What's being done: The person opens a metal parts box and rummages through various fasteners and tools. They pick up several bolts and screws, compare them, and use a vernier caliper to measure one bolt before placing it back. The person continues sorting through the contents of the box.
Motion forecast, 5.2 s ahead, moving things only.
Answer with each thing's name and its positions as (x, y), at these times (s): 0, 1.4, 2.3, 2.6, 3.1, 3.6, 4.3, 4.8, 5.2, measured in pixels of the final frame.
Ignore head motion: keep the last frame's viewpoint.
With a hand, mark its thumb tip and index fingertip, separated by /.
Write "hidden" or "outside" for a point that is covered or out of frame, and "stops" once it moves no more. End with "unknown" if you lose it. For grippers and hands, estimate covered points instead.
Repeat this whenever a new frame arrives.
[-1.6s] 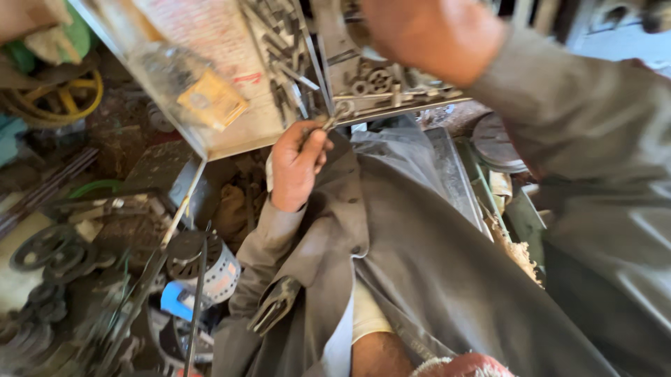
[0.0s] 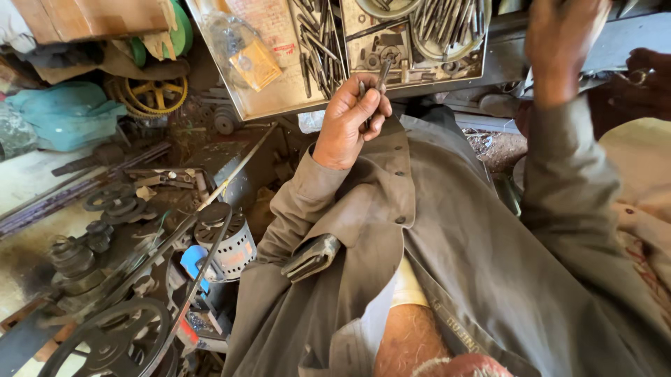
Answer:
small dark metal threading taps: (382, 78) (398, 102) (401, 110) (421, 120) (422, 128) stops
steel vernier caliper: hidden (525, 67) (547, 56) (500, 84) (502, 107) (511, 114) (493, 127) stops
left hand: (373, 92)/(379, 89) (386, 117)/(390, 114) (387, 125)/(392, 123) (407, 130)/(410, 127) (410, 138)/(413, 135) (411, 143)/(413, 141) stops

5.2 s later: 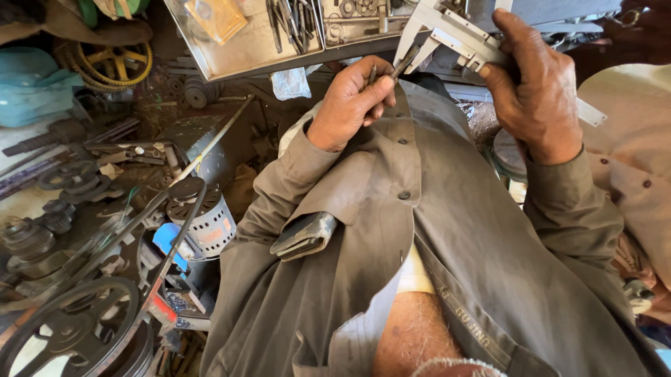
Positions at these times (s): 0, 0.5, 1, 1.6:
small dark metal threading taps: (403, 65) (399, 65) (392, 71) (390, 69)
right hand: (485, 66)/(502, 19) (484, 66)/(503, 17) (475, 75)/(497, 23) (472, 71)/(495, 18)

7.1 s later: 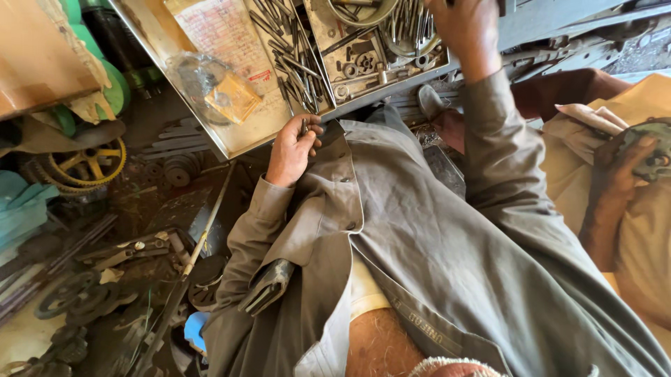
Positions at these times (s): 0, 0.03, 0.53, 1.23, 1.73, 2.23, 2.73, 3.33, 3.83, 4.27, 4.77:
small dark metal threading taps: (304, 128) (304, 127) (289, 125) (279, 120) (284, 114) (289, 110) (290, 117) (290, 124) (303, 135) (303, 137) (309, 135)
bunch of steel taps and drill bits: (410, 21) (410, 21) (406, 9) (390, 2) (389, 1) outside outside outside outside (394, 12) (391, 14)
left hand: (313, 132)/(320, 121) (312, 131)/(319, 121) (298, 130)/(305, 118) (287, 126)/(295, 116) (291, 123)/(300, 113) (297, 119)/(305, 108) (298, 125)/(307, 113) (300, 132)/(308, 121) (305, 141)/(313, 128) (311, 142)/(320, 131) (317, 140)/(324, 127)
right hand: outside (419, 5)/outside (386, 19)/outside (364, 17)/outside (362, 22)/outside (360, 20)/outside (359, 21)/(411, 0) (366, 16)/outside (371, 5)/outside (383, 9)/outside (391, 2)/outside

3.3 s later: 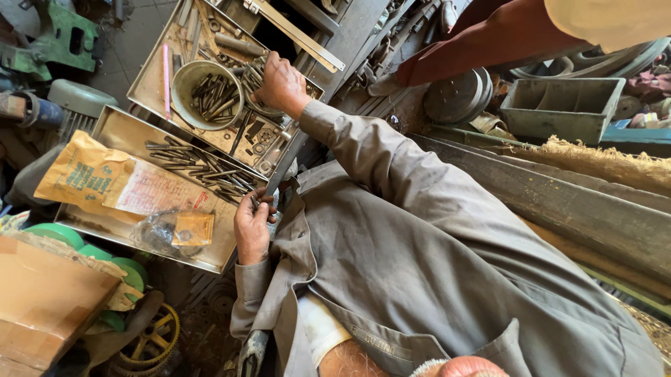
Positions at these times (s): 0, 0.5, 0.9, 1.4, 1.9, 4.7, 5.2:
small dark metal threading taps: (255, 203) (270, 204) (270, 205) (272, 201) (275, 197) (256, 213) (260, 212)
bunch of steel taps and drill bits: (253, 76) (261, 71) (269, 77) (268, 80) (268, 84) (275, 86) (275, 86)
left hand: (265, 203)/(266, 191) (274, 206)/(274, 194) (279, 204)/(279, 192) (280, 200)/(280, 187) (282, 198)/(282, 184) (265, 211)/(262, 198) (268, 210)/(266, 196)
right hand: (250, 96)/(272, 61) (250, 85)/(273, 59) (260, 82)/(273, 59) (261, 74)/(274, 56) (265, 73)/(271, 59) unknown

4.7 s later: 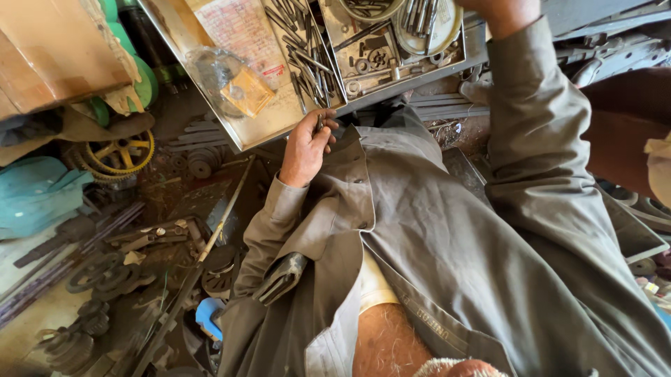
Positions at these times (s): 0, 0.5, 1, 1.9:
small dark metal threading taps: (320, 124) (324, 126) (314, 119) (301, 118)
left hand: (328, 128)/(335, 114) (332, 129)/(340, 115) (322, 125)/(330, 110) (309, 124)/(317, 109)

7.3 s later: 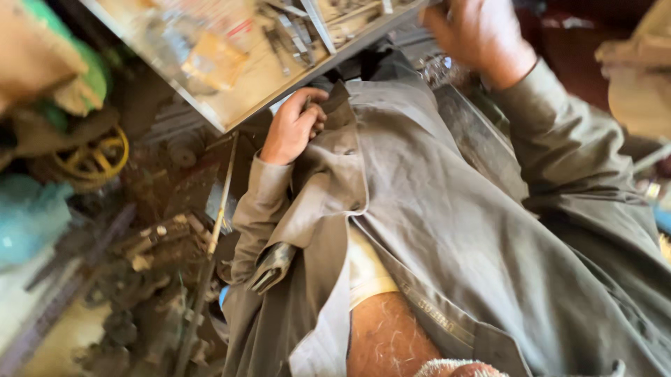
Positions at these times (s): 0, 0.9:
left hand: (316, 110)/(324, 101) (407, 120)/(412, 108)
right hand: (430, 45)/(448, 32) (518, 92)/(515, 92)

